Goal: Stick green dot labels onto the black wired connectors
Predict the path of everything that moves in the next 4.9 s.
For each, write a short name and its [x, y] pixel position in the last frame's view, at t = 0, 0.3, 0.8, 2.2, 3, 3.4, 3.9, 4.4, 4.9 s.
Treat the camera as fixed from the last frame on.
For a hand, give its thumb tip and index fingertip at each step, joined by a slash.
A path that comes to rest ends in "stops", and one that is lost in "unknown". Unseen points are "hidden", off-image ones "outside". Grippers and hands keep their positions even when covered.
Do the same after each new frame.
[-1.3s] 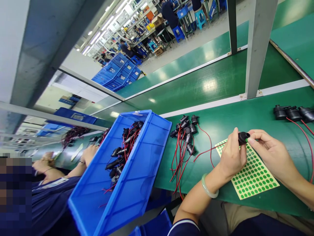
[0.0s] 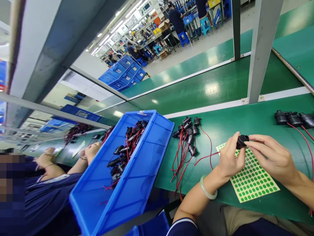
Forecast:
black connector with red wire: [242, 141] [239, 140] [242, 142] [271, 114] stops
left hand: [244, 148]/[240, 132] [243, 148]/[239, 131] [247, 150]/[243, 133] [253, 155]/[241, 134] [250, 169]/[233, 142] [251, 171]/[233, 142] [250, 169]/[233, 142] [246, 164]/[229, 138] [203, 119]/[198, 117]
right hand: [252, 148]/[247, 143] [255, 149]/[249, 145] [251, 147]/[251, 139] [258, 143]/[252, 143] [243, 141]/[241, 143] [246, 141]/[243, 145] [245, 140]/[243, 144] [243, 139]/[246, 141] [247, 139]/[246, 142]

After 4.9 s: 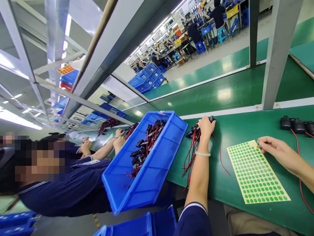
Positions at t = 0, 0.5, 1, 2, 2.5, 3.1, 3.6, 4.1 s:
black connector with red wire: [211, 120] [252, 146] [250, 147] [279, 156] [264, 149] [256, 149] [253, 147] [249, 146]
left hand: [216, 122]/[211, 119] [263, 154]/[257, 143] [260, 152]/[256, 143] unknown
right hand: [259, 143]/[258, 147] [261, 146]/[262, 152] [259, 147]/[259, 150] [263, 159]/[281, 152] [261, 156]/[273, 151] [256, 152]/[262, 148] [258, 148]/[255, 144] [258, 150]/[254, 148]

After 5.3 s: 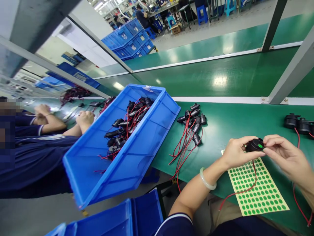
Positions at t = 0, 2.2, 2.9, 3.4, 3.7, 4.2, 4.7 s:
black connector with red wire: [254, 146] hidden hidden [275, 122] stops
sheet of green dot labels: [254, 184] hidden hidden hidden [234, 158] stops
left hand: [269, 157]/[261, 142] [183, 184]/[186, 176] unknown

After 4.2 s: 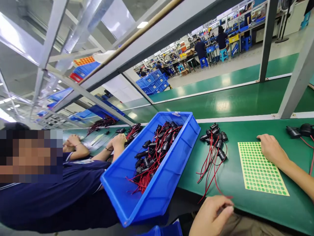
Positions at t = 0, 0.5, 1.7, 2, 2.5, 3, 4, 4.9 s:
sheet of green dot labels: [261, 168] [260, 171] [264, 171] [263, 170] [263, 169] [261, 168] [261, 178] [258, 174]
left hand: [232, 208]/[235, 212] [254, 154]/[247, 140] [256, 151]/[248, 139] [256, 151]/[248, 139] [256, 151]/[247, 139] [253, 147]/[251, 140] [248, 149]/[252, 152] [225, 137]/[219, 136]
right hand: [262, 141]/[256, 137] [257, 142]/[256, 141] [254, 140]/[255, 141] [255, 141]/[256, 142] [254, 141]/[257, 140] [253, 143]/[254, 144] [252, 150]/[251, 148] [256, 142]/[256, 143]

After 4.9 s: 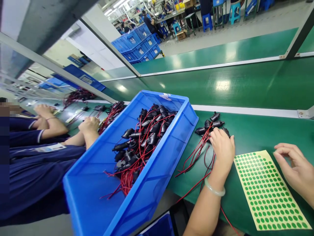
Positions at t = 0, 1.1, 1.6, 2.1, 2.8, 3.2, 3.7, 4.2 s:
black connector with red wire: [226, 133] [265, 150] [266, 151] [266, 152] [272, 153] [268, 152] [269, 154] [265, 152]
green dot label: hidden [281, 149] [276, 154] [275, 154] [276, 154] [276, 154] hidden hidden
left hand: [231, 137]/[223, 135] [274, 161]/[271, 145] [276, 162]/[271, 146] [275, 161]/[272, 146] [273, 160]/[278, 148] [272, 160]/[275, 147] [277, 165]/[274, 148] [274, 164]/[272, 147]
right hand: [276, 155]/[274, 155] [283, 155]/[280, 158] [278, 154]/[277, 156] [276, 154]/[280, 155] [277, 154]/[281, 153] [272, 158]/[279, 154] [273, 165]/[280, 155] [271, 165]/[275, 155]

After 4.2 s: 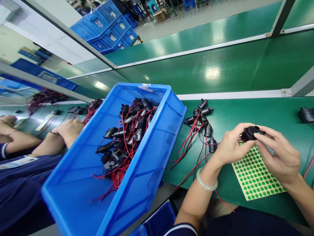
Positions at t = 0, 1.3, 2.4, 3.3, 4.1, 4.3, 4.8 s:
black connector with red wire: [250, 134] hidden [293, 119] stops
left hand: [258, 144]/[257, 128] [252, 150]/[241, 134] [277, 175]/[267, 156] [280, 176]/[269, 156] [278, 174]/[268, 153] [279, 175]/[267, 153] [279, 178]/[266, 156]

